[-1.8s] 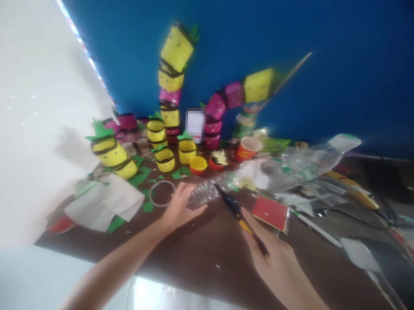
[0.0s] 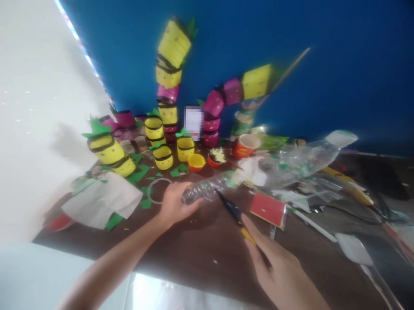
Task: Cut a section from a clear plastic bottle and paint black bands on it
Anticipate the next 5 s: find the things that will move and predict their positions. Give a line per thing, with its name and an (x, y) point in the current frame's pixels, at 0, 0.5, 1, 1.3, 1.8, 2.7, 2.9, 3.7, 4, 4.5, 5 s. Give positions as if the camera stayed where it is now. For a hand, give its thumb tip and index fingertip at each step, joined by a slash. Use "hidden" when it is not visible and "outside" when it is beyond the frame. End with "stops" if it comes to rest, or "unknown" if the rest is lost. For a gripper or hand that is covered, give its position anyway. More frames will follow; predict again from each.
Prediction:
left hand: (201, 199)/(194, 186) (201, 195)/(195, 187) (197, 189)/(192, 188) (195, 188)/(191, 180) (201, 201)/(197, 179) (199, 204)/(197, 179) (198, 204)/(197, 179) (199, 200)/(198, 181) (197, 196)/(196, 180) stops

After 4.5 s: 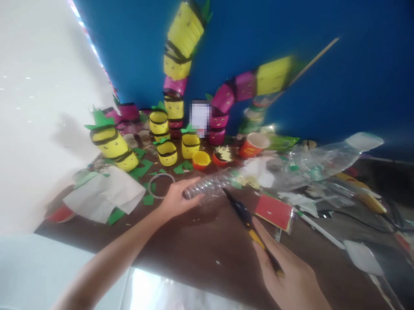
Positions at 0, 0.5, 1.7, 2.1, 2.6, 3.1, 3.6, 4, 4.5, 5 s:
left hand: (201, 195)/(201, 177) (200, 194)/(200, 177) (204, 202)/(207, 183) (204, 202)/(206, 183) (204, 199)/(205, 181) (204, 198)/(205, 180) (206, 199)/(205, 179) (206, 204)/(204, 179) (205, 203)/(204, 179) (206, 200)/(203, 179)
right hand: (258, 245)/(253, 218) (255, 242)/(250, 216) (253, 236)/(250, 210) (252, 239)/(249, 213) (251, 242)/(248, 215) (252, 245)/(248, 217) (253, 242)/(249, 215) (254, 236)/(247, 209) (256, 243)/(250, 214) (252, 242)/(243, 220)

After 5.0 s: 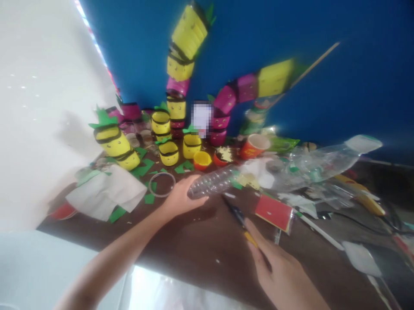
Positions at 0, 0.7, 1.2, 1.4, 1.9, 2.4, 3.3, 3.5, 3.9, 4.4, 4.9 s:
black and yellow utility knife: (248, 232) (250, 225) (251, 224) (250, 229) (252, 226) (250, 223) (249, 222) (247, 221) (246, 223) (245, 226) (246, 219)
right hand: (252, 241)/(244, 219) (254, 235)/(250, 210) (256, 236)/(251, 211) (253, 239)/(246, 217) (258, 237)/(254, 213) (254, 234)/(249, 210) (253, 234)/(248, 209) (251, 235)/(247, 210) (248, 235)/(247, 211) (249, 238)/(246, 215) (250, 232)/(248, 208)

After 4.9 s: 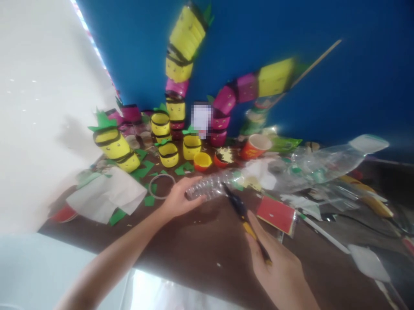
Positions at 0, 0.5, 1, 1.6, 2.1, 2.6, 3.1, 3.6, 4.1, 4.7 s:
black and yellow utility knife: (246, 222) (246, 221) (247, 226) (253, 231) (253, 230) (247, 237) (254, 228) (252, 227) (248, 226) (243, 218)
left hand: (204, 197)/(202, 177) (204, 198)/(203, 177) (203, 195)/(201, 176) (203, 193)/(202, 186) (208, 206)/(206, 181) (206, 200)/(202, 178) (206, 202)/(202, 178) (206, 201)/(202, 178) (206, 202)/(203, 178) (205, 199)/(201, 177)
right hand: (251, 235)/(249, 211) (250, 233)/(248, 208) (251, 239)/(247, 215) (260, 246)/(252, 218) (259, 242)/(249, 213) (256, 247)/(244, 223) (260, 243)/(254, 215) (260, 242)/(253, 216) (253, 239)/(247, 213) (245, 230)/(242, 207)

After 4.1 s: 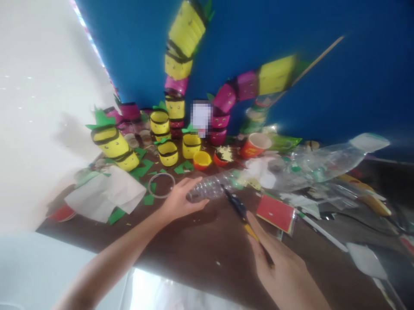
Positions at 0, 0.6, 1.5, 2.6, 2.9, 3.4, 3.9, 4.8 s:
black and yellow utility knife: (248, 225) (241, 217) (237, 215) (233, 215) (233, 219) (235, 221) (235, 219) (234, 217)
right hand: (252, 238)/(246, 212) (245, 228)/(241, 206) (247, 232)/(246, 215) (241, 233)/(241, 211) (242, 233)/(241, 213) (242, 231)/(242, 212) (241, 231)/(242, 210) (237, 230)/(241, 209)

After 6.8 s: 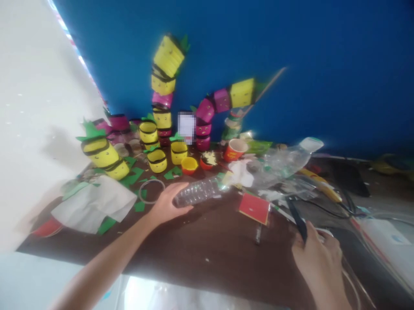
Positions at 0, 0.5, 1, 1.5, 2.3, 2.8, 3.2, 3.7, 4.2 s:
clear plastic bottle: (201, 190) (200, 190) (201, 190) (201, 191) (202, 190) (201, 189) (201, 186) (209, 202) (209, 195)
black and yellow utility knife: (300, 224) (293, 221) (285, 217) stops
black-handled scissors: hidden hidden hidden (230, 225) (229, 211) (226, 197) (238, 218) stops
left hand: (190, 206)/(188, 184) (190, 205)/(188, 184) (190, 206)/(188, 182) (190, 207)/(190, 184) (189, 207)/(192, 189) (189, 205)/(191, 186) (190, 207)/(194, 194) (195, 216)/(196, 189) (193, 210)/(194, 198)
right hand: (296, 230)/(301, 220) (268, 208)/(267, 210) unknown

